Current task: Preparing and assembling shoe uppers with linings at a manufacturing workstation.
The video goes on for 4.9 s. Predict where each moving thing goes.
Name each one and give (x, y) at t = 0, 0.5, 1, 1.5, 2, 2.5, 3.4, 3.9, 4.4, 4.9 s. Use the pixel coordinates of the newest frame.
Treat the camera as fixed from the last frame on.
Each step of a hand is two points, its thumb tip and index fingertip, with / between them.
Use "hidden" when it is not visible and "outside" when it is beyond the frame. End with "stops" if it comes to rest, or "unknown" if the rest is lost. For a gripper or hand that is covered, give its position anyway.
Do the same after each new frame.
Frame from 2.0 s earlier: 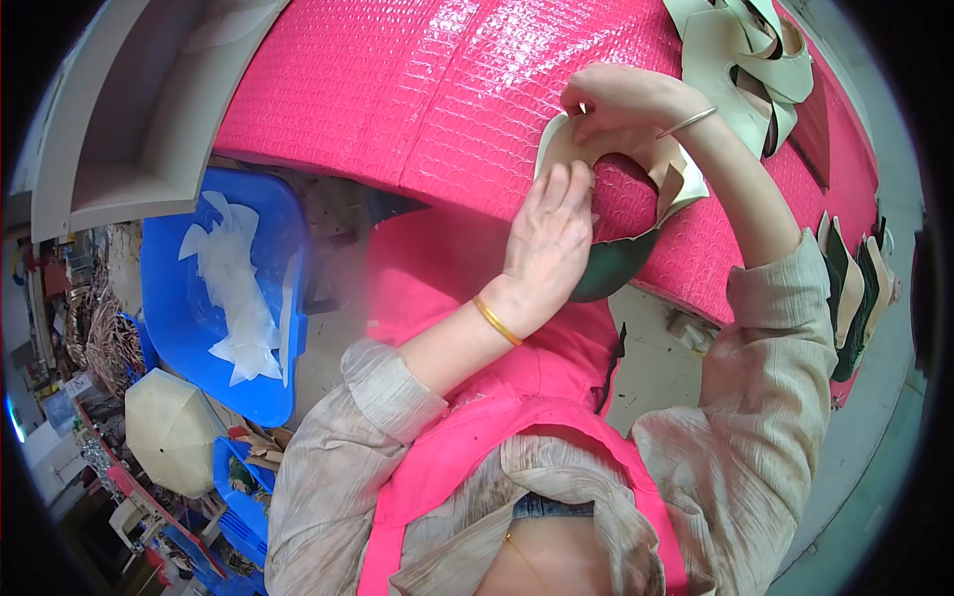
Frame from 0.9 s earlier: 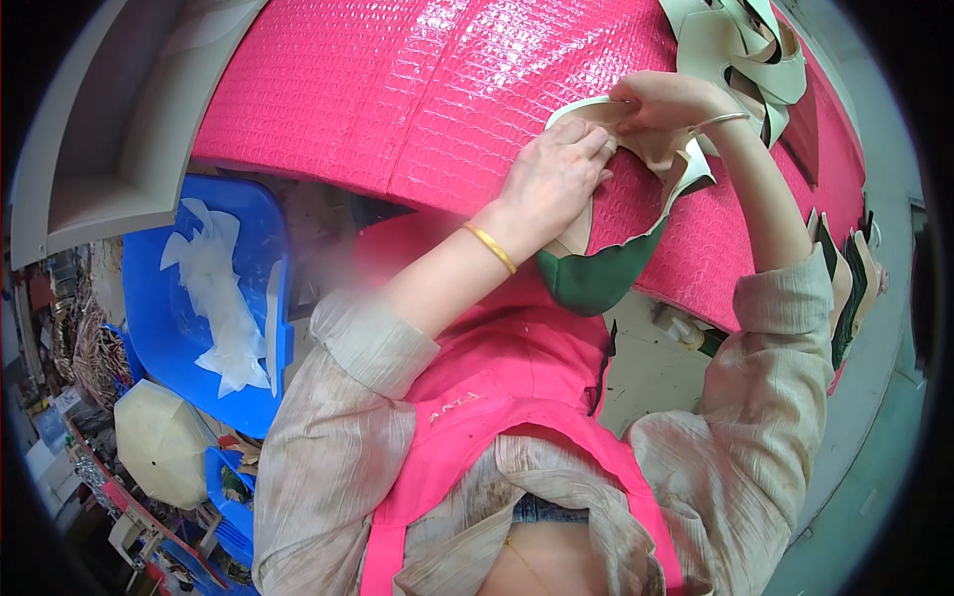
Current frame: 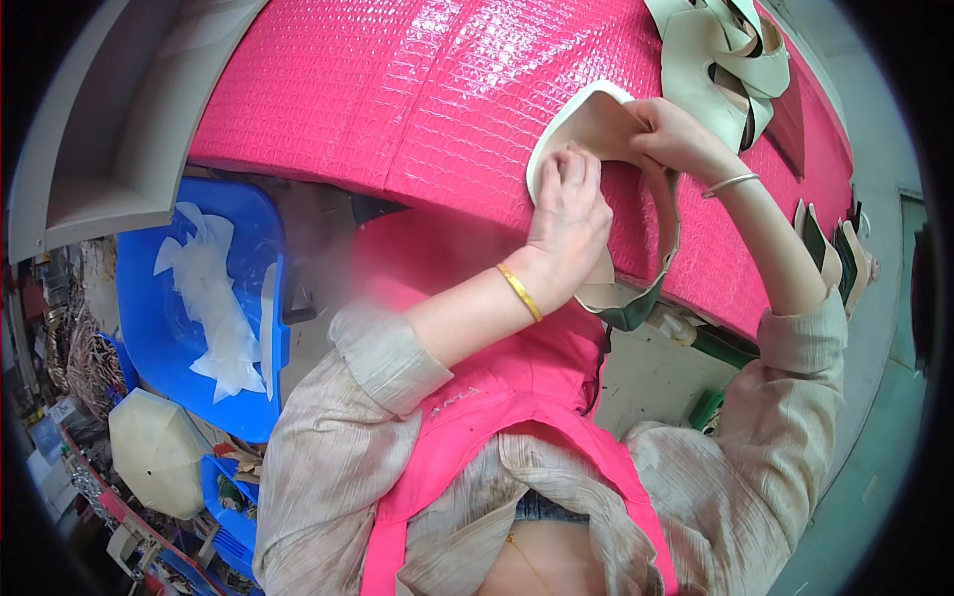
green shoe upper with beige lining: (634, 201) (616, 196) (620, 199) (629, 212) (631, 202) (594, 235) (604, 196) (604, 206) (609, 205) (617, 211)
left hand: (579, 209)/(568, 181) (585, 196)/(590, 160) (612, 192)/(621, 158) (625, 194)/(626, 174) (582, 210)/(580, 191) (660, 182)/(657, 178) (620, 218)/(618, 201) (561, 226)/(573, 186) (581, 209)/(590, 177) (594, 206)/(608, 175)
right hand: (636, 148)/(624, 138) (609, 139)/(623, 127) (628, 141)/(633, 126) (656, 158)/(653, 141) (652, 188)/(656, 173) (657, 227)/(644, 195) (623, 194)/(617, 174) (606, 152)/(615, 142) (613, 156)/(631, 143) (630, 176)/(637, 142)

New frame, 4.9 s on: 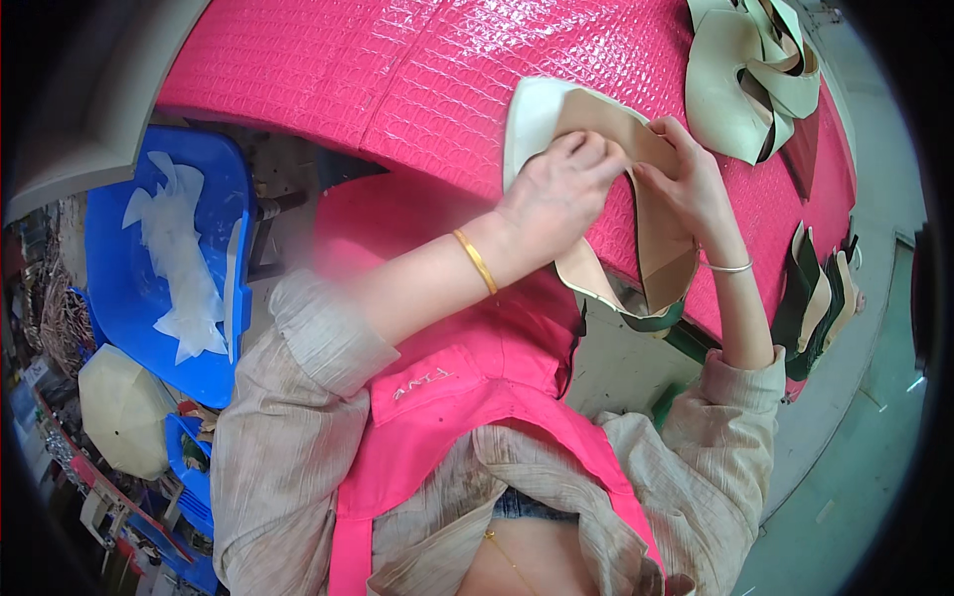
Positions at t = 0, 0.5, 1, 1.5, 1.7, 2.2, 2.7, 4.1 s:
green shoe upper with beige lining: (619, 201) (635, 205) (614, 218) (601, 197) (589, 172) (594, 180) (576, 108) (562, 118)
left hand: (595, 192)/(615, 161) (607, 194)/(628, 158) (598, 202)/(632, 180) (584, 206)/(617, 181) (573, 166)/(586, 134) (595, 91)/(598, 55) (463, 168)/(481, 137) (482, 162)/(482, 158)
right hand: (638, 166)/(651, 132) (669, 222)/(692, 166) (648, 262)/(628, 206) (620, 235)/(634, 169) (605, 232)/(616, 166) (641, 153)/(652, 112) (561, 169)/(566, 135) (515, 172)/(517, 166)

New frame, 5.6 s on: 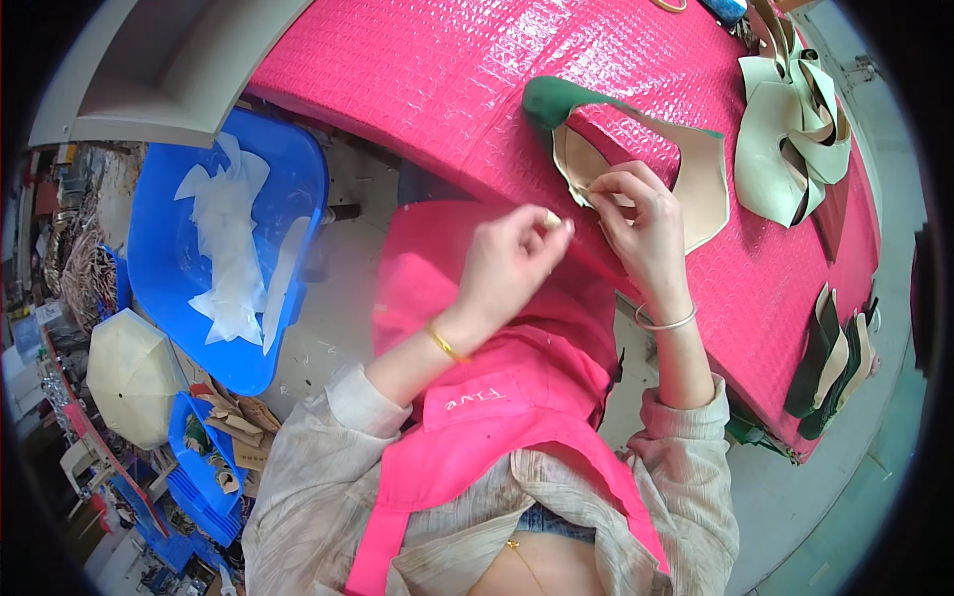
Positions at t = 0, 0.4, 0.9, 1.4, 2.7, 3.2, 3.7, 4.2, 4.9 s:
green shoe upper with beige lining: (634, 156) (648, 163) (639, 173) (629, 171) (675, 127) (626, 133) (682, 190) (732, 224) (865, 277)
left hand: (562, 233)/(553, 235) (572, 200)/(561, 217) (548, 194)/(568, 164) (502, 184)/(528, 179) (637, 110)/(650, 110) (611, 42)/(621, 59) (724, 89)/(719, 104) (724, 225)/(712, 225) (708, 252)/(724, 223)
right hand: (595, 199)/(596, 194) (596, 184)/(604, 177) (572, 205)/(583, 191) (536, 232)/(563, 149) (687, 194)/(703, 163) (606, 154)/(621, 190) (772, 260)/(821, 217) (772, 159)/(757, 146) (842, 335)/(850, 314)

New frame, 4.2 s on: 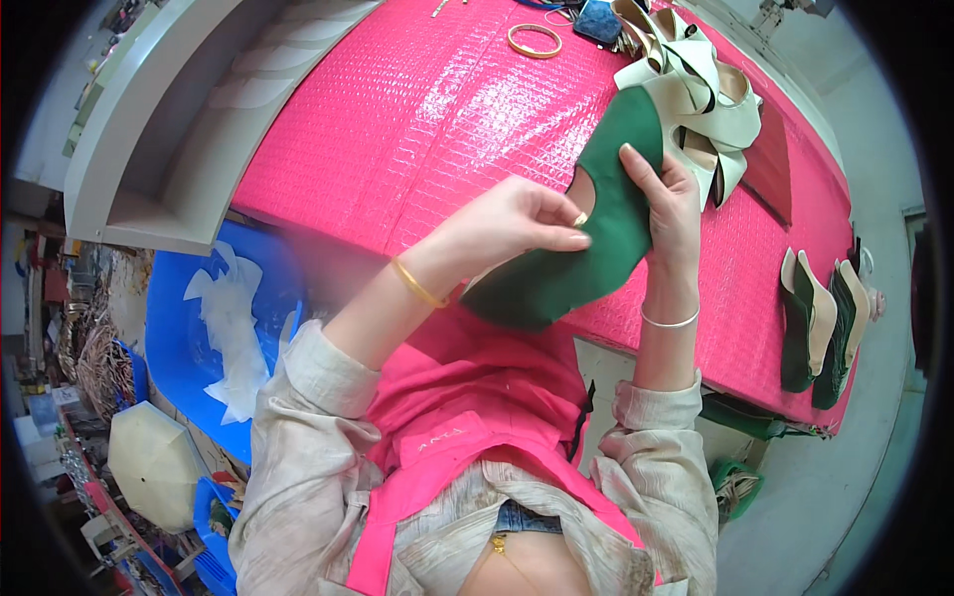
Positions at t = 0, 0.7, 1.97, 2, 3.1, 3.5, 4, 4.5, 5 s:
green shoe upper with beige lining: (604, 231) (808, 219) hidden hidden hidden (817, 302) stops
cream shoe upper: hidden hidden (806, 83) (814, 86) (832, 109) (553, 176) (545, 248) (495, 352) (494, 138)
left hand: (586, 235)/(585, 239) (580, 264)/(591, 233) (698, 121)/(694, 93) (694, 124)/(690, 97) (742, 70)/(763, 130) (570, 81)/(580, 141) (479, 273)/(532, 224) (476, 264)/(532, 283) (350, 63)/(365, 55)
right hand: (620, 155)/(608, 151) (785, 285)/(789, 260) (836, 62)/(825, 64) unknown

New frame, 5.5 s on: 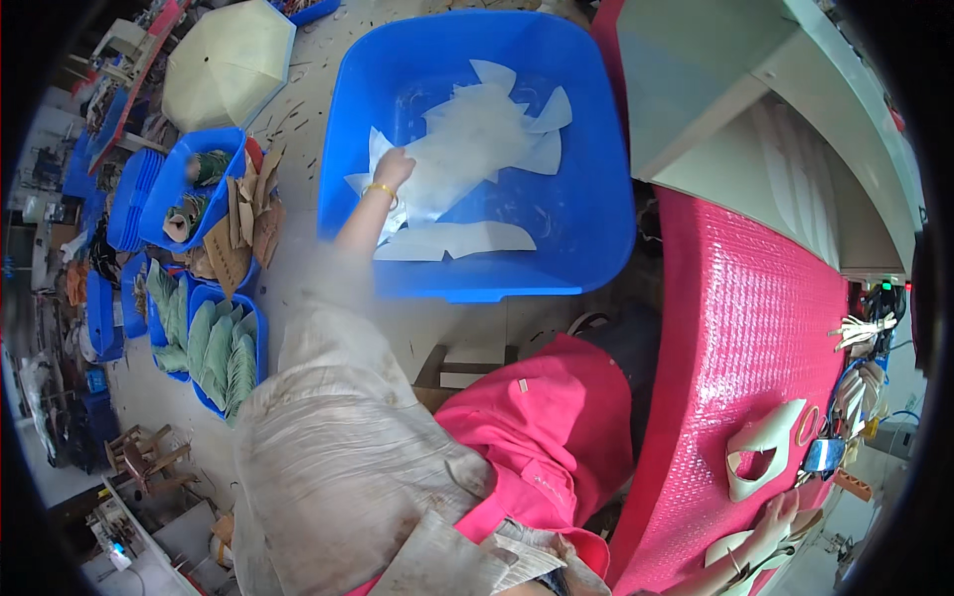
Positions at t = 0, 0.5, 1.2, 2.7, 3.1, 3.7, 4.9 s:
pile of cream shoe uppers: (753, 554) (753, 554) (753, 554) (753, 554) (753, 552) (799, 517) (758, 559)
stack of white lining sheets: (462, 146) (472, 148) (465, 151) outside hidden hidden (642, 589)
left hand: (403, 159)/(403, 153) (398, 182)/(378, 185) (378, 188)/(374, 193) unknown
right hand: (779, 497)/(789, 490) (790, 514)/(804, 498) (703, 543)/(729, 521) (729, 458)/(765, 455) (736, 571)/outside (782, 536)/(783, 525) outside

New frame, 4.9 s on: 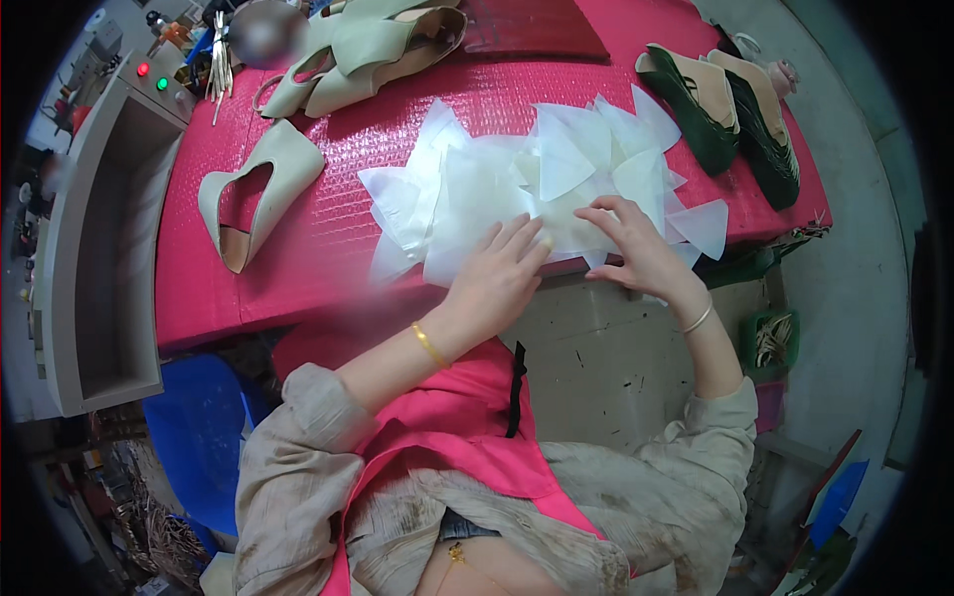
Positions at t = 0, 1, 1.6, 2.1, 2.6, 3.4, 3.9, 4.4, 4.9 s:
single white lining sheet: hidden hidden hidden hidden (652, 213) (711, 230) (739, 250) (677, 272) (646, 291)
left hand: (529, 269)/(542, 241) (530, 294)/(547, 263) (522, 290)/(540, 256) (542, 252)/(556, 234) (612, 214)/(633, 148) (618, 252)/(633, 234) (691, 232)/(694, 151) (676, 251)/(675, 266) (592, 266)/(590, 269)
right hand: (597, 267)/(587, 207) (573, 261)/(567, 244) (572, 241)/(573, 237) (658, 181)/(656, 172) (667, 161)/(668, 150) (796, 189)/(790, 177) (833, 243)/(828, 248) (776, 220)/(767, 224) (792, 282)/(780, 280)

